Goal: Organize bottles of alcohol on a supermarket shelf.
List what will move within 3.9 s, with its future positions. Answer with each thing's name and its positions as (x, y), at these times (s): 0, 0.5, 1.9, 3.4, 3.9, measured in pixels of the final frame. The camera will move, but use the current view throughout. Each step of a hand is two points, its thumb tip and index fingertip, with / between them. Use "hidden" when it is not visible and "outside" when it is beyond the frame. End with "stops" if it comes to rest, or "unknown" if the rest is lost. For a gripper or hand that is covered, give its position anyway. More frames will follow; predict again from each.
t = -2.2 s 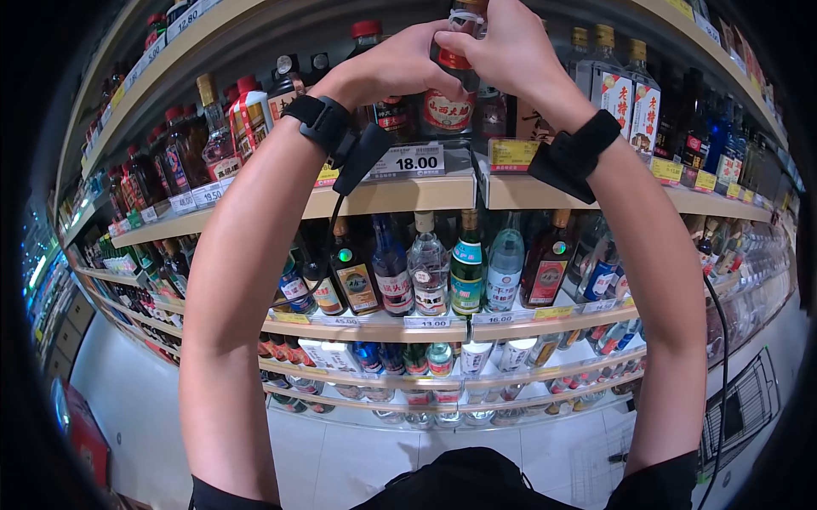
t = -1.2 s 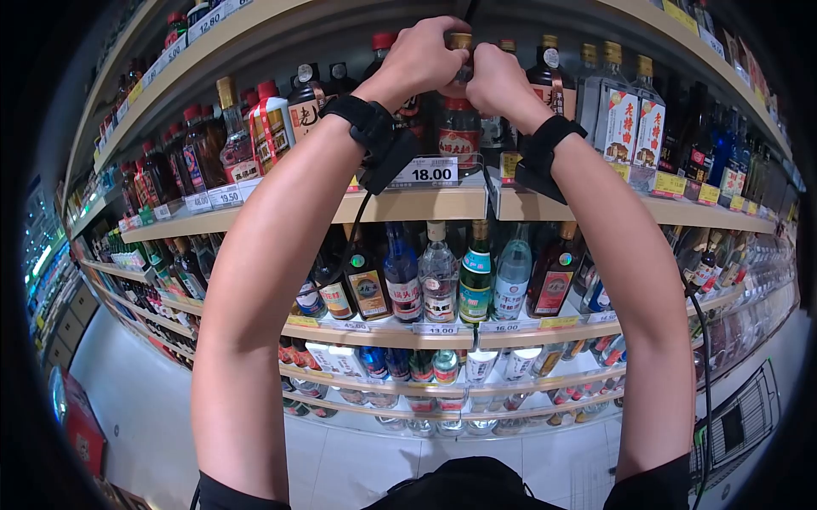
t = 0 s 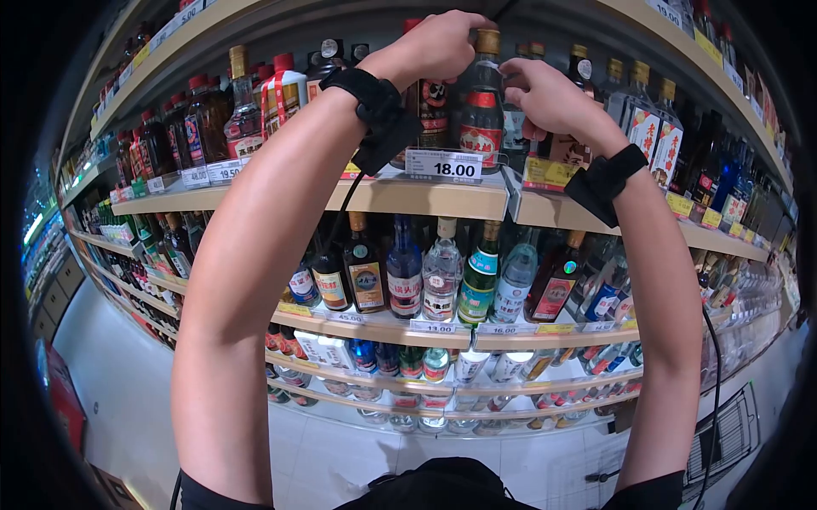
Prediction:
slim clear bottle with red labels and gold cap: (481, 116) (481, 118) (472, 116) (486, 103) (497, 99)
left hand: (463, 45)/(491, 27) (452, 45)/(491, 24) (475, 48)/(482, 19) (502, 16)/(497, 9) (515, 9)/(484, 11)
right hand: (509, 91)/(502, 74) (470, 75)/(500, 76) (484, 93)/(498, 79) (526, 84)/(523, 78) (529, 77)/(524, 75)

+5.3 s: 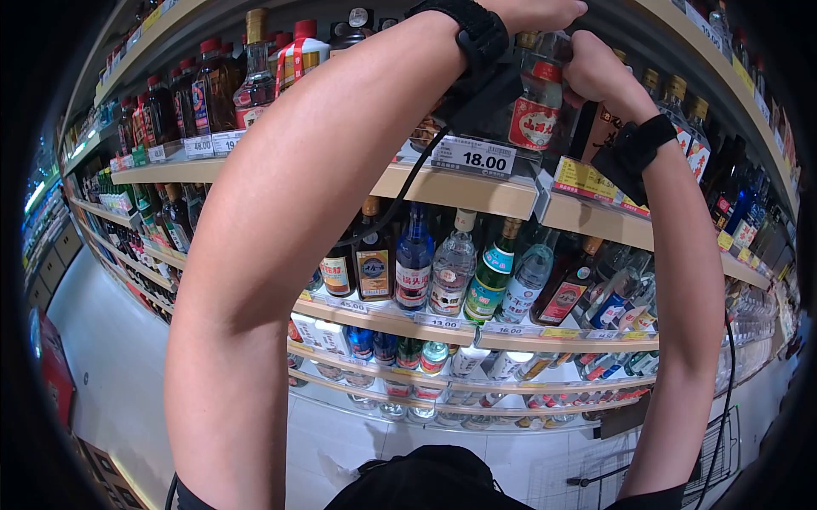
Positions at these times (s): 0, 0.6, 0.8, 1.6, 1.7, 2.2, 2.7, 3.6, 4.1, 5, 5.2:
slim clear bottle with red labels and gold cap: (540, 97) (501, 98) (497, 104) (496, 106) (495, 105) (501, 99) stops
left hand: (583, 8)/outside (531, 11)/(527, 18) (516, 19)/(511, 18) (525, 31)/(512, 13) (523, 29)/(509, 6) (532, 43)/(515, 14) (468, 115)/(461, 85) (421, 274)/(419, 242) (343, 271)/(338, 251) (256, 313)/(242, 293) (264, 321)/(249, 302)
right hand: (567, 65)/(568, 63) (546, 77)/(555, 74) (543, 85)/(557, 85) (571, 70)/(563, 63) (583, 62)/(576, 55) (641, 74)/(661, 68) (610, 96)/(643, 90) (589, 120)/(630, 102) (612, 75)/(635, 64) (365, 176)/(365, 157) (390, 196)/(389, 169)

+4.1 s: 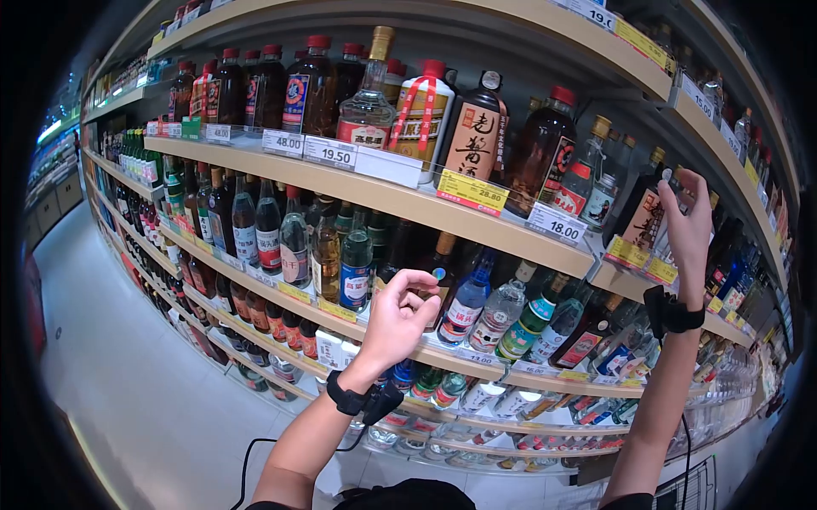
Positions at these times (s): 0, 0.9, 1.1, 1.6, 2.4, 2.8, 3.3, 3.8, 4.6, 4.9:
round clear bottle with red label and gold cap: (366, 117) (366, 117) (366, 117) (366, 117) (366, 117) (366, 117) (370, 116) (348, 104) (360, 165) (370, 270)
left hand: (437, 301)/(433, 283) (330, 328)/(316, 306) (340, 338)/(326, 316) (316, 320)/(305, 297) (277, 181)/(275, 154) (277, 172)/(274, 156) (277, 176)/(273, 156) (279, 178)/(272, 156) (270, 230)/(269, 173) (298, 283)/(368, 231)
right hand: (664, 182)/(678, 173) (498, 228)/(498, 211) (511, 248)/(513, 226) (499, 246)/(504, 228) (335, 171)/(352, 152) (342, 81)/(385, 55) (358, 77)/(388, 73) (341, 56)/(369, 47) (366, 54)/(401, 55) (370, 161)/(415, 153)

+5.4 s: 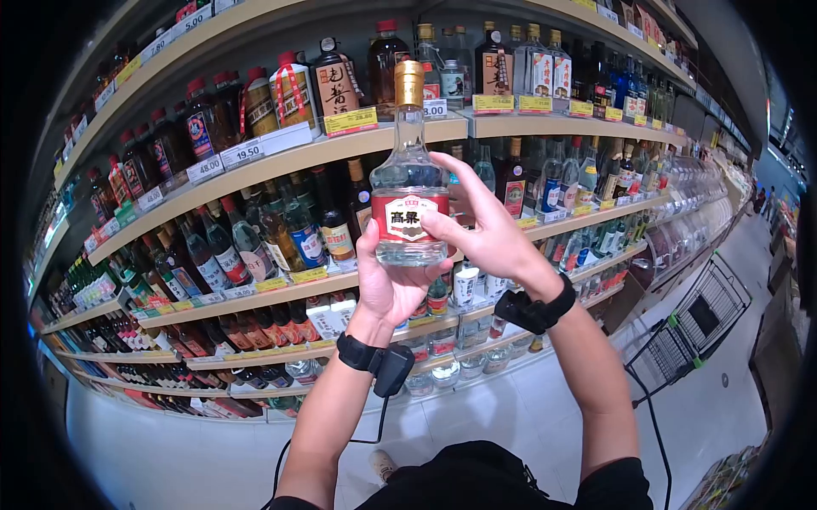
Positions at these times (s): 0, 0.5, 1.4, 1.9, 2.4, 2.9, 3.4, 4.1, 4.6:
round clear bottle with red label and gold cap: (410, 204) (455, 218) (464, 230) (462, 228) (476, 246) (496, 256) (486, 298) (518, 386) (566, 352)
left hand: (361, 216)/(420, 201) (409, 222)/(475, 211) (427, 241)/(473, 222) (418, 238)/(478, 221) (507, 279)/(449, 229) (520, 307)/(465, 245) (493, 341)/(475, 283) (415, 421)/(524, 376) (531, 386)/(607, 365)
right hand: (422, 219)/(433, 156) (494, 215)/(481, 168) (510, 223)/(493, 182) (507, 221)/(488, 186) (502, 194)/(494, 194) (530, 195)/(510, 190) (523, 247)/(503, 218) (600, 340)/(559, 263) (600, 273)/(588, 250)

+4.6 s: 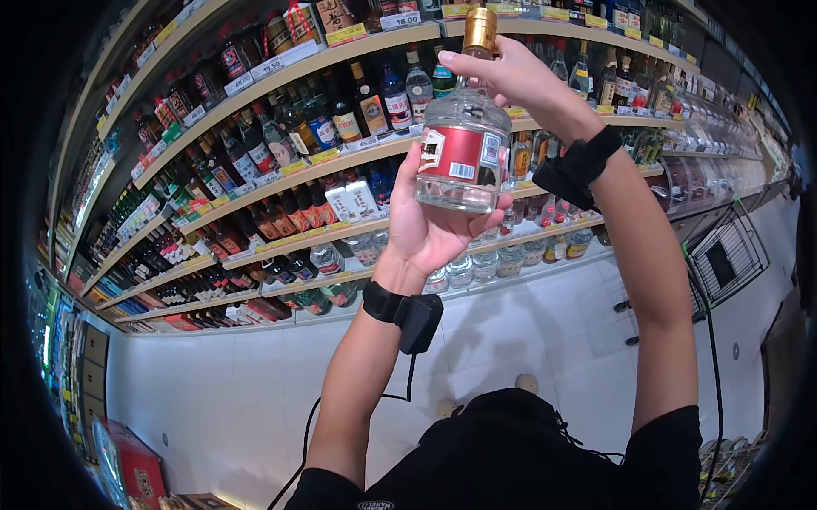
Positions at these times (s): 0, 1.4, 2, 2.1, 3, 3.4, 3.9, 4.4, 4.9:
round clear bottle with red label and gold cap: (463, 145) (646, 143) (605, 95) (590, 89) (598, 40) (602, 33) (603, 15) outside outside
left hand: (409, 143)/(487, 146) (602, 140)/(640, 155) (562, 93)/(604, 104) (545, 89)/(581, 95) (605, 67)/(570, 38) (598, 59)/(580, 31) (602, 42)/(577, 6) (550, 34)/(546, 17) (548, 34)/(546, 19)
right hand: (443, 65)/(461, 67) (664, 111)/(653, 77) (607, 64)/(600, 42) (599, 66)/(595, 43) (610, 18)/(603, 17) (609, 10)/(605, 10) outside outside outside

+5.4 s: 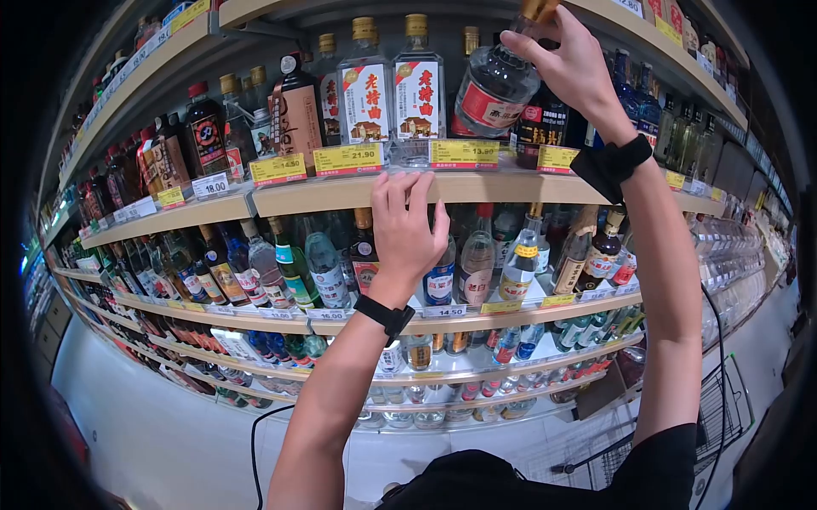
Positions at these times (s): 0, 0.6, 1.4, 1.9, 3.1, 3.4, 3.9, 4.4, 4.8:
round clear bottle with red label and gold cap: (497, 89) (487, 105) (480, 116) stops
right hand: (512, 35)/(529, 11) (486, 53)/(510, 38) (462, 67)/(493, 62) (462, 72)/(498, 74) (466, 77)/(487, 67) (517, 53)/(517, 40) (578, 94)/(592, 79) (535, 129)/(566, 92) (569, 103)/(582, 85)

